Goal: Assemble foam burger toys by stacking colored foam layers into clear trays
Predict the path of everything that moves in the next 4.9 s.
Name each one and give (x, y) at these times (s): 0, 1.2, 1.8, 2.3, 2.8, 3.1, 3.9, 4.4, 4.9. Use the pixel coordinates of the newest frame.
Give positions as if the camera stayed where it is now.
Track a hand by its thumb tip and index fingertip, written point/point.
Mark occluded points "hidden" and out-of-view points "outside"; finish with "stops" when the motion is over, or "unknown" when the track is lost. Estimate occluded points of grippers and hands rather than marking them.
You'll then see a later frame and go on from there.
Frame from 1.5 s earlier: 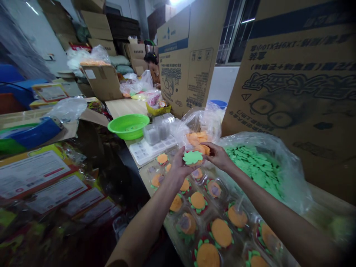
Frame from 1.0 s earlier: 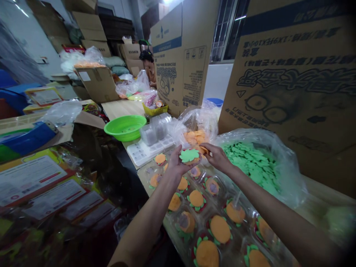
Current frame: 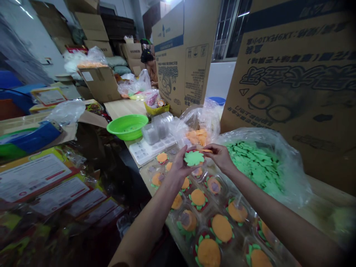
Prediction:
clear tray with foam burger stack: (194, 159) (193, 164) (182, 165) (173, 170) (180, 175) (174, 175) (221, 219) outside hidden
orange foam bun piece: (207, 151) (204, 157) (198, 149) hidden hidden hidden hidden hidden hidden
left hand: (187, 147)/(195, 148) (188, 151)/(197, 153) (176, 152)/(184, 154) (167, 157)/(175, 159) (174, 161)/(181, 165) (167, 161)/(176, 164) (208, 190)/(222, 200) outside unknown
right hand: (203, 152)/(204, 150) (201, 152)/(201, 153) (201, 154)/(199, 149) (190, 142)/(191, 143) (194, 145)/(194, 147) (192, 143)/(192, 145) (232, 239)/(221, 218) unknown

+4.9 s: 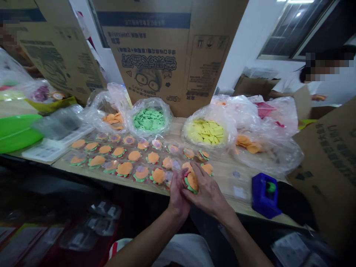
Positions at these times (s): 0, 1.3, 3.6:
clear tray with foam burger stack: (190, 180) (222, 176) (225, 178)
orange foam bun piece: (192, 179) (224, 175) (227, 177)
left hand: (177, 169)/(190, 166) (216, 208)/(217, 211) (253, 175)/(247, 175)
right hand: (185, 190)/(189, 161) (215, 174)/(223, 169) (253, 153)/(252, 153)

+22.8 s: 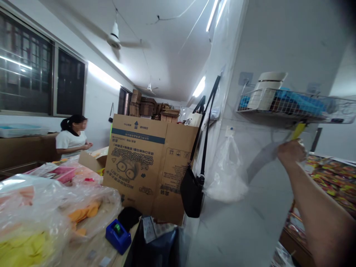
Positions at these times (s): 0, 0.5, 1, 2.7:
yellow-handled scissors: (298, 132) (309, 142) (172, 195) outside
right hand: (287, 145)/(297, 142) (291, 148)/(283, 145) (171, 201)/(166, 188) outside

